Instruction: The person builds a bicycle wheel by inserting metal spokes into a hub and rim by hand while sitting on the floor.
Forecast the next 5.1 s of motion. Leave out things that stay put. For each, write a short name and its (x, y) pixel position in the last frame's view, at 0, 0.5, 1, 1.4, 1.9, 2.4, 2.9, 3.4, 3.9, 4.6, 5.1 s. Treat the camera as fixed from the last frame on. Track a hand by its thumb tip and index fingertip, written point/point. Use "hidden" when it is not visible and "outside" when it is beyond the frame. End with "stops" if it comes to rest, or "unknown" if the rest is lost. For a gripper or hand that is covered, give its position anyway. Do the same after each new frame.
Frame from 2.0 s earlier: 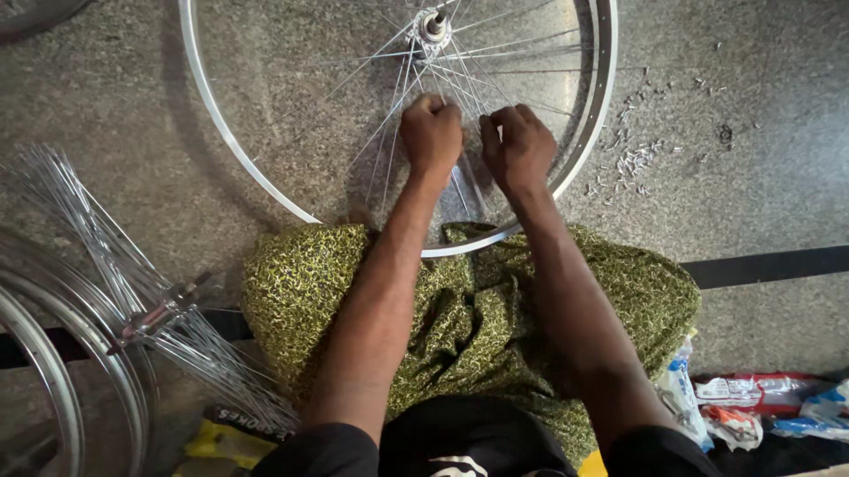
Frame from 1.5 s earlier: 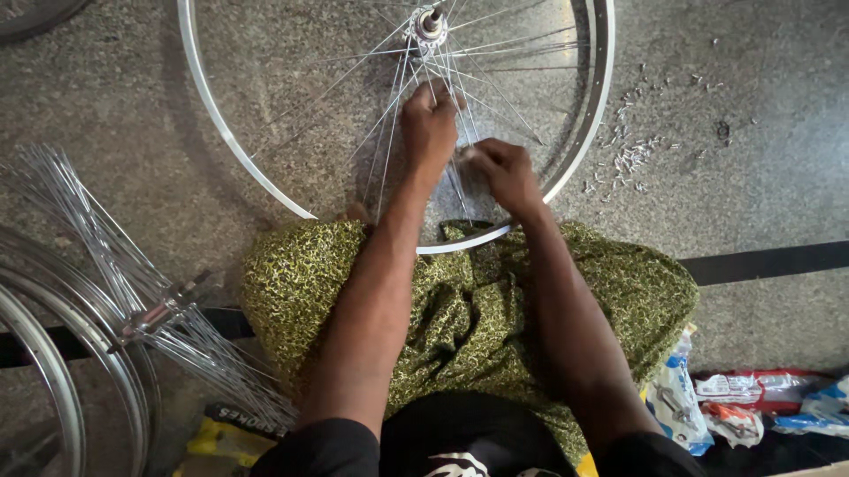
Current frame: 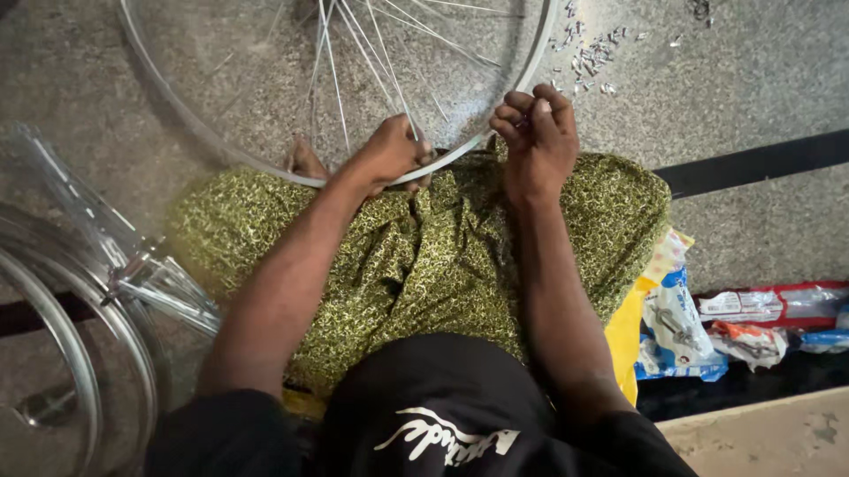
silver spoked bicycle wheel: (338, 27) (299, 26) (306, 29) (307, 32) (306, 36) (306, 35) (305, 19) (306, 17) (307, 16) (306, 24) (314, 29)
left hand: (424, 142)/(420, 144) (430, 103)/(424, 105) (436, 99)/(429, 101) (438, 98)/(427, 104) (441, 101)/(432, 105) (437, 100)/(428, 104) (433, 102)/(418, 107) (448, 115)/(433, 133) (444, 112)/(427, 133) (439, 80)/(428, 109) (440, 127)/(442, 128)
right hand: (545, 103)/(537, 85) (537, 119)/(531, 108) (489, 133)/(483, 127) (465, 142)/(463, 140) (455, 143)/(453, 145) (450, 141)/(462, 132) (445, 135)/(460, 135) (442, 134)/(459, 133) (444, 139)/(457, 133) (450, 145)/(460, 136) (544, 113)/(537, 95)

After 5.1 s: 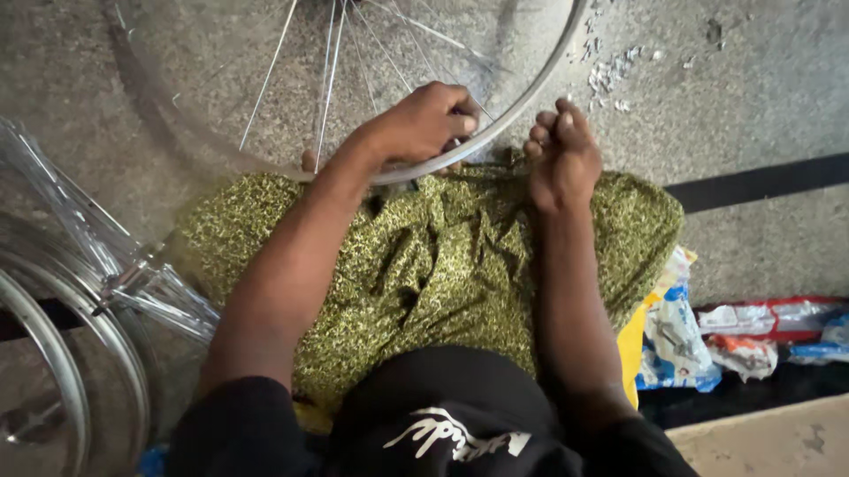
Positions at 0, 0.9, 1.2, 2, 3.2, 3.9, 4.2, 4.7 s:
silver spoked bicycle wheel: (348, 27) (358, 25) (354, 19) (338, 21) (326, 20) (337, 9) stops
left hand: (467, 128)/(466, 130) (458, 143)/(445, 158) (432, 147)/(411, 169) (452, 110)/(443, 107) (455, 114)/(434, 107) (470, 121)/(462, 130) stops
right hand: (567, 118)/(558, 100) (541, 102)/(531, 98) (519, 107)/(512, 108) (500, 139)/(493, 130) (465, 142)/(481, 137) stops

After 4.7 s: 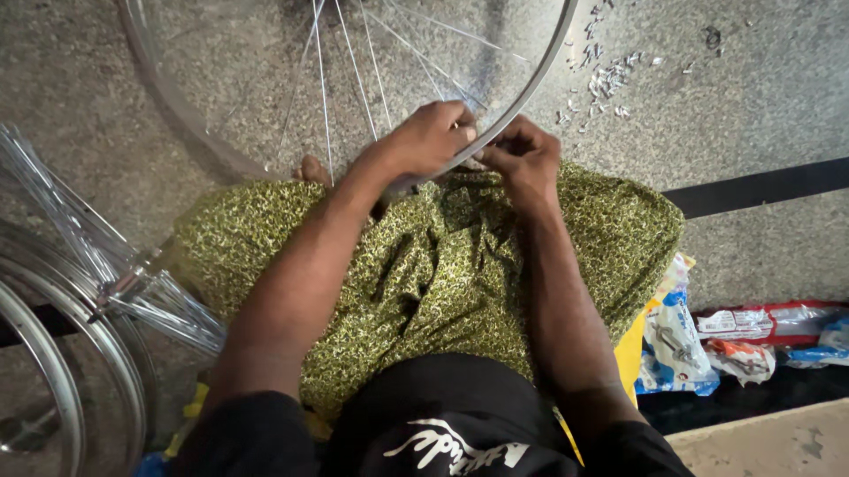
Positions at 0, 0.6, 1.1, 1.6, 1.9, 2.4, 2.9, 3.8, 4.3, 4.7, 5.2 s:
silver spoked bicycle wheel: (342, 27) (342, 17) (347, 17) (353, 19) (353, 3) outside outside (358, 7) (353, 29) stops
left hand: (482, 130)/(469, 141) (464, 134)/(464, 132) (458, 137)/(444, 150) (442, 164)/(436, 169) (403, 164)/(396, 157) (419, 20)/(400, 27) (420, 32)/(418, 41) (453, 122)/(450, 125) (465, 124)/(458, 127) (477, 124)/(467, 128) (476, 124)/(467, 130)
right hand: (478, 152)/(489, 147) (540, 133)/(532, 117) (556, 115)/(557, 107) (536, 104)/(536, 103) (519, 119)/(518, 114) (509, 118)/(517, 121) (508, 117)/(517, 120) (527, 104)/(528, 108) (510, 149)/(507, 143) (493, 159)/(494, 158) (487, 158)/(495, 159)

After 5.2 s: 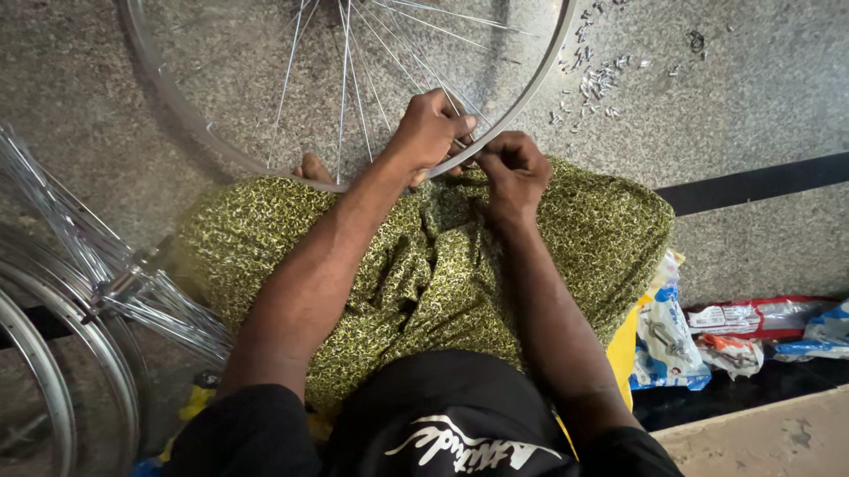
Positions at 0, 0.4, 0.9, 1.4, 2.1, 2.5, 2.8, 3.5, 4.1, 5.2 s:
silver spoked bicycle wheel: (345, 27) (342, 24) (348, 10) (348, 11) (352, 9) (347, 9) (352, 11) outside outside (343, 13)
left hand: (470, 120)/(462, 125) (469, 116)/(451, 109) (485, 129)/(474, 136) (485, 140)/(479, 139) (485, 122)/(467, 144) (471, 137)/(466, 139) (484, 135)/(465, 151) (439, 142)/(426, 148) (445, 120)/(437, 115) (457, 102)/(448, 99)
right hand: (482, 152)/(489, 153) (478, 151)/(494, 146) (484, 149)/(495, 142) (484, 151)/(494, 142) (487, 150)/(496, 144) (480, 161)/(488, 151) (484, 158)/(493, 146) (518, 134)/(506, 121) (548, 129)/(542, 112) (511, 131)/(505, 132)

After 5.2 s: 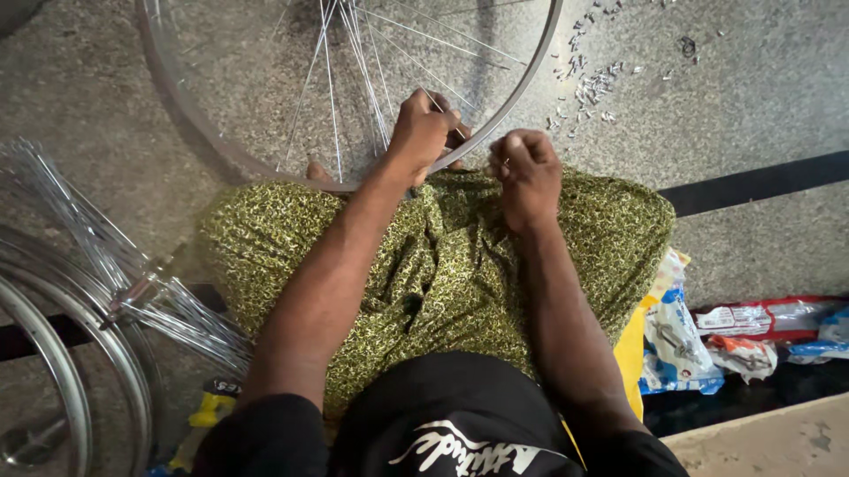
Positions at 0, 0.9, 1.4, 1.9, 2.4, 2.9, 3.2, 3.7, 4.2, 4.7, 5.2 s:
silver spoked bicycle wheel: (345, 27) (345, 22) (347, 17) (341, 5) (346, 3) outside outside outside outside outside outside
left hand: (456, 109)/(447, 106) (453, 113)/(446, 114) (456, 114)/(448, 117) (460, 137)/(454, 139) (469, 130)/(455, 143) (466, 127)/(451, 145) (466, 124)/(452, 140) (467, 137)/(456, 147) (435, 118)/(414, 108) (422, 31)/(399, 21) (417, 63)/(415, 56)
right hand: (509, 136)/(503, 136) (470, 152)/(472, 156) (466, 152)/(483, 145) (464, 151)/(477, 144) (469, 152)/(477, 143) (471, 158)/(478, 153) (543, 124)/(538, 109) (547, 97)/(542, 96) (526, 103)/(523, 103) (517, 113)/(516, 115) (513, 115)/(513, 120)

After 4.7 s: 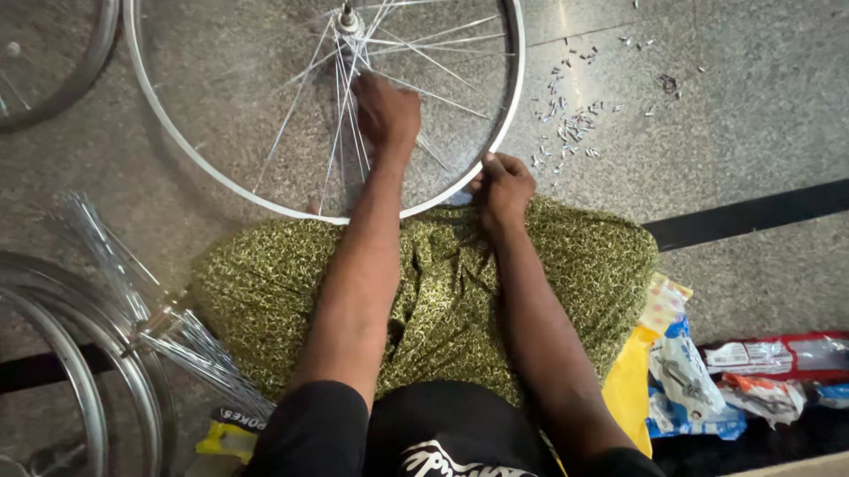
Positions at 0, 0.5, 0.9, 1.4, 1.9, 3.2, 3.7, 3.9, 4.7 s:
silver spoked bicycle wheel: (337, 42) (338, 49) (330, 52) (316, 73) (314, 80) (313, 97) (316, 82) (319, 74) (322, 74)
left hand: (397, 88)/(376, 80) (388, 116)/(386, 110) (424, 138)/(425, 148) (425, 162)/(420, 160) (435, 158)/(427, 155) (434, 157)/(427, 155) (441, 162)/(432, 165) (447, 162)/(443, 162) (451, 167)/(438, 183)
right hand: (488, 155)/(488, 157) (485, 157)/(486, 162) (485, 156)/(481, 154) (468, 180)/(467, 175) (450, 188)/(451, 188) (445, 186)/(444, 184) (452, 179)/(460, 175) (451, 177)/(460, 173) (452, 187)/(460, 181)

